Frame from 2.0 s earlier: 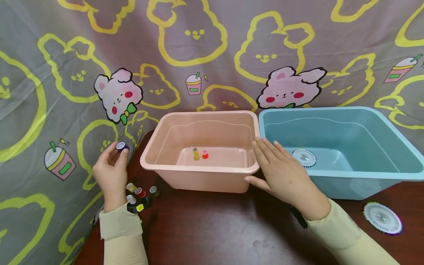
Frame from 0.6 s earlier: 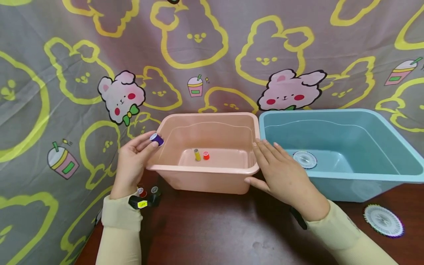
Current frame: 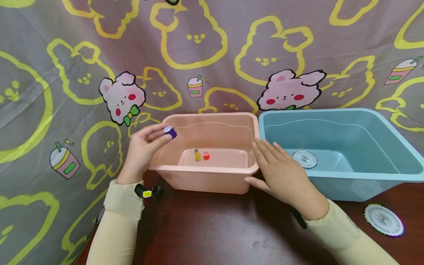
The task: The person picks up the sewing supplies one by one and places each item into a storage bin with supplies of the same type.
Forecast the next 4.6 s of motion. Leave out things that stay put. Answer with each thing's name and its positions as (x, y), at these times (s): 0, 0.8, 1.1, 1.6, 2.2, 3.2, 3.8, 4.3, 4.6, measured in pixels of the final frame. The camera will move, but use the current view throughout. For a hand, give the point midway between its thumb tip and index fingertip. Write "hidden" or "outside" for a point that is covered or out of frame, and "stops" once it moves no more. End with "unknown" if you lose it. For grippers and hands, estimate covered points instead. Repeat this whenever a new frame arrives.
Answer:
dark purple thread spool: (170, 132) (189, 115) (193, 110) (207, 106) (221, 113) (223, 127) (218, 135) (214, 141) (211, 145)
left hand: (169, 130) (189, 114) (193, 108) (207, 105) (222, 112) (223, 127) (219, 136) (214, 143) (211, 144)

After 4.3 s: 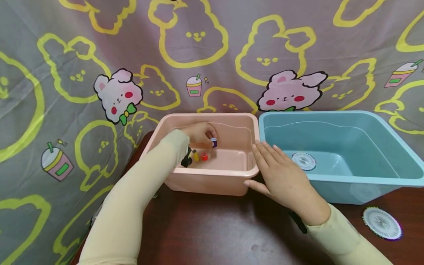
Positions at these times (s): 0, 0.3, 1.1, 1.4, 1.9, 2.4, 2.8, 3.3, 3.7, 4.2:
dark purple thread spool: (213, 142) (210, 145) (210, 150) (211, 151) (212, 154) stops
left hand: (213, 143) (210, 145) (210, 148) (211, 151) (212, 154) (211, 155) (210, 154) (209, 150) (208, 149) (207, 138)

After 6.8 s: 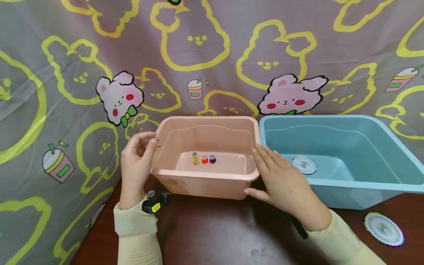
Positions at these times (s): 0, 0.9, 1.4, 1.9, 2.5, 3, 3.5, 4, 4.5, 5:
dark green thread spool: (152, 195) (152, 195) (152, 195) (152, 195) (152, 195) (154, 193) (154, 193) (154, 192) (155, 188) (153, 181)
left hand: (155, 135) (136, 142) (144, 155) unknown

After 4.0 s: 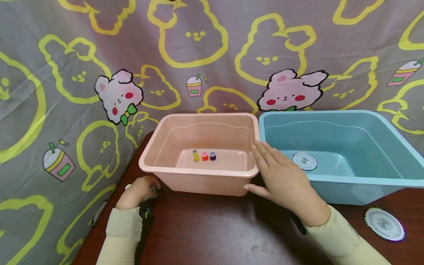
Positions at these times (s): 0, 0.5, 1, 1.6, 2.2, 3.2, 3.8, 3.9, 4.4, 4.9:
dark green thread spool: (154, 190) (154, 186) (153, 179) (147, 167) (140, 155) (136, 142) (142, 135) (144, 136) (156, 135) (165, 133)
left hand: (156, 193) (156, 190) (156, 176) (147, 164) (141, 155) (135, 141) (141, 135) (144, 135) (157, 134) (165, 131)

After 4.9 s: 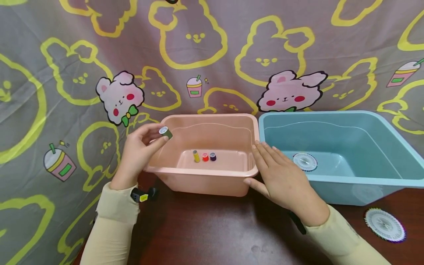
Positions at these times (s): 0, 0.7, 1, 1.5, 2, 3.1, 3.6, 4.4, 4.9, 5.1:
dark green thread spool: (166, 133) (178, 124) (184, 119) (198, 113) (206, 114) (226, 126) (230, 134) (225, 146) (222, 151) (221, 152)
left hand: (165, 131) (179, 123) (185, 119) (199, 114) (207, 115) (227, 128) (231, 135) (225, 146) (220, 150) (220, 151)

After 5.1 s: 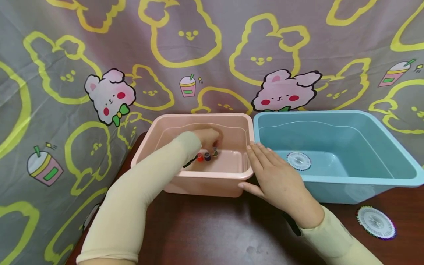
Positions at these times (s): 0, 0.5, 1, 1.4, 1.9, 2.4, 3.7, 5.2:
left hand: (214, 151) (214, 155) (213, 156) (214, 157) (214, 155) (214, 149) (207, 111) (149, 127)

